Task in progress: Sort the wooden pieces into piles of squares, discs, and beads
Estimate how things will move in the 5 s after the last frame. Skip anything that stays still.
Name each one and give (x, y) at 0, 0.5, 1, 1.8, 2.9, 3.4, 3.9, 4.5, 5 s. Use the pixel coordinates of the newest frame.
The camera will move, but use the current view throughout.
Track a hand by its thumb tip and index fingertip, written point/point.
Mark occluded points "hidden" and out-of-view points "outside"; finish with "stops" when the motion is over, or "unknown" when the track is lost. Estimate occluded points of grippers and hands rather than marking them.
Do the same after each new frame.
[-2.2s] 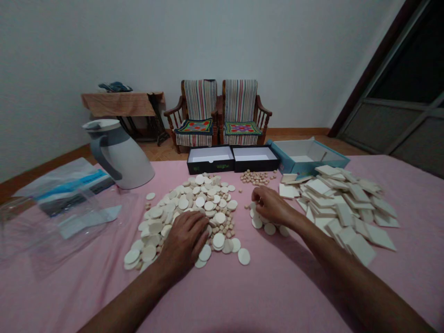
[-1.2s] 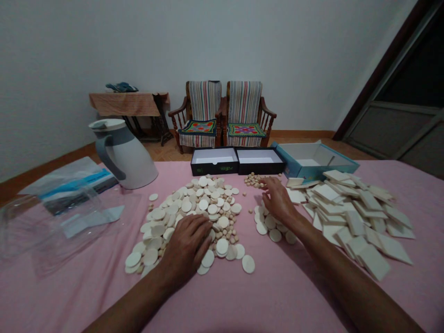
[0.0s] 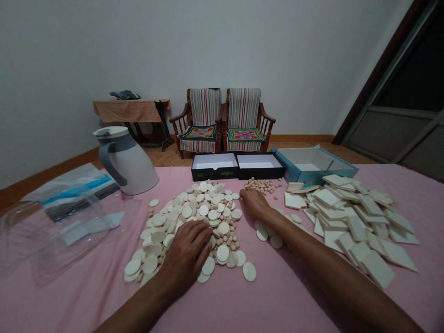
small wooden bead: (242, 197) (249, 191) hidden hidden hidden hidden hidden hidden hidden
small wooden bead: hidden hidden hidden hidden hidden (236, 221) (247, 211) hidden hidden
right hand: (243, 197)/(241, 199) (253, 195)/(247, 194) (239, 228)/(234, 229) (239, 231)/(231, 232) (256, 204)/(253, 206) (240, 225)/(236, 225) (250, 215)/(247, 215) (238, 222)/(232, 226) (248, 217)/(244, 217)

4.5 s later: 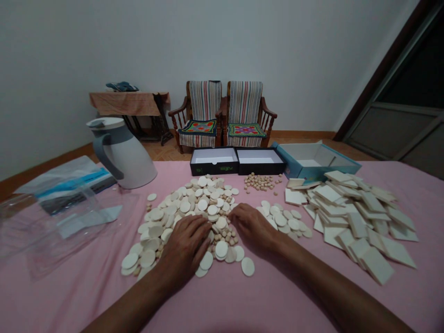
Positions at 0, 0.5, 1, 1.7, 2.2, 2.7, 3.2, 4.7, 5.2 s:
round wooden disc: (235, 208) (235, 208) (234, 207) (241, 222) (268, 209) hidden hidden hidden hidden
right hand: (236, 217)/(230, 222) (247, 212)/(243, 213) (240, 214)/(230, 205) (248, 226)/(242, 222) (272, 210)/(266, 208) (254, 204)/(249, 206) (241, 209)/(236, 210) (250, 218)/(243, 217) (246, 221)/(240, 218)

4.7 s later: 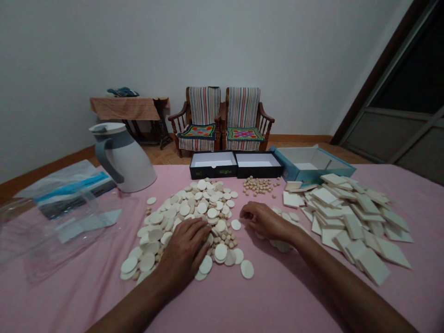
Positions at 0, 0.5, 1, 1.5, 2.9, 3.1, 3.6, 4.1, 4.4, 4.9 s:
round wooden disc: (236, 225) (241, 220) (256, 206) hidden hidden hidden hidden hidden hidden hidden
round wooden disc: (234, 194) (234, 194) (234, 194) (234, 194) (234, 194) (234, 194) (234, 194) (234, 194) (232, 193) (257, 207)
right hand: (250, 221)/(242, 220) (245, 223)/(240, 221) (261, 212)/(256, 205) (286, 216)/(276, 209) (293, 216)/(286, 218) (295, 223)/(289, 224) (291, 226)/(286, 226) (260, 186)/(257, 186) (235, 197)/(233, 197) (260, 210)/(254, 205)

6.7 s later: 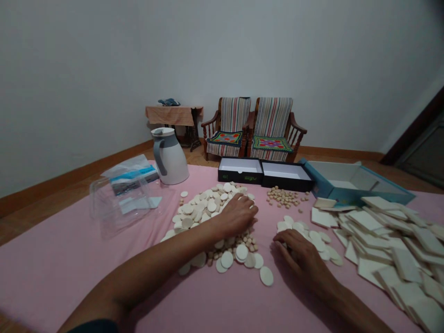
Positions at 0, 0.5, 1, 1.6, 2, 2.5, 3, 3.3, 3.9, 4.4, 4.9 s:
round wooden disc: (266, 276) (266, 276) (266, 276) (266, 276) (268, 275) (269, 274) (303, 245) hidden hidden hidden hidden
round wooden disc: (241, 252) (241, 252) (241, 252) (241, 252) (241, 252) (241, 252) (241, 252) (241, 252) (241, 252) (242, 251) (283, 234)
small wooden bead: hidden hidden hidden hidden hidden (279, 215) (279, 215) (279, 215) (277, 197) hidden hidden
right hand: (278, 244)/(275, 250) (278, 245)/(277, 254) (279, 246)/(277, 255) (266, 273)/(265, 262) (266, 263)/(264, 256) (284, 266)/(276, 257) (311, 252)/(303, 245) (298, 227)/(289, 223) (284, 203)/(276, 199) (248, 261)/(242, 254) (290, 242)/(286, 232)

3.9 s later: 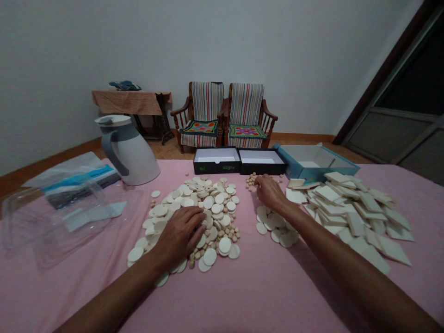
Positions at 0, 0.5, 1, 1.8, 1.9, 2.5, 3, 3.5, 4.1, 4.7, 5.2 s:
round wooden disc: (225, 244) (224, 245) (263, 220) hidden hidden hidden hidden hidden hidden hidden hidden
round wooden disc: hidden hidden (226, 246) (231, 245) (247, 232) hidden hidden hidden hidden hidden hidden
round wooden disc: (234, 251) (234, 251) (234, 251) (234, 251) (234, 251) (232, 250) (274, 222) hidden hidden hidden hidden
small wooden bead: hidden hidden hidden hidden hidden hidden (239, 235) (237, 234) (260, 192) hidden hidden
right hand: (261, 189)/(254, 186) (232, 254)/(225, 250) (270, 227)/(265, 218) (237, 253)/(231, 247) (251, 241)/(246, 233) (234, 263)/(232, 254) (280, 223)/(277, 216) (240, 241)/(236, 240) (264, 200)/(256, 195) (248, 222)/(242, 220) (239, 216)/(234, 218)

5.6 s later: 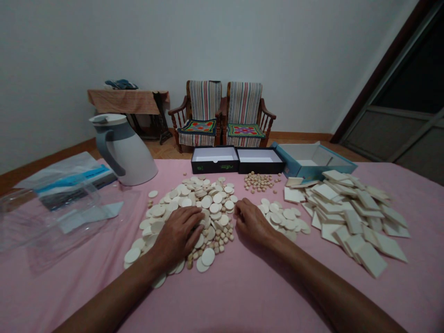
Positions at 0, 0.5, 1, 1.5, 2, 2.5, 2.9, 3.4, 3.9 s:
small wooden bead: hidden hidden hidden hidden hidden (231, 225) (239, 217) (243, 209) hidden
right hand: (242, 217)/(237, 217) (238, 218)/(232, 218) (240, 214)/(238, 214) (236, 210)/(226, 208) (238, 209)/(233, 212) (242, 229)/(233, 227) (243, 219)/(241, 219) (247, 211)/(242, 211) (240, 225)/(237, 226)

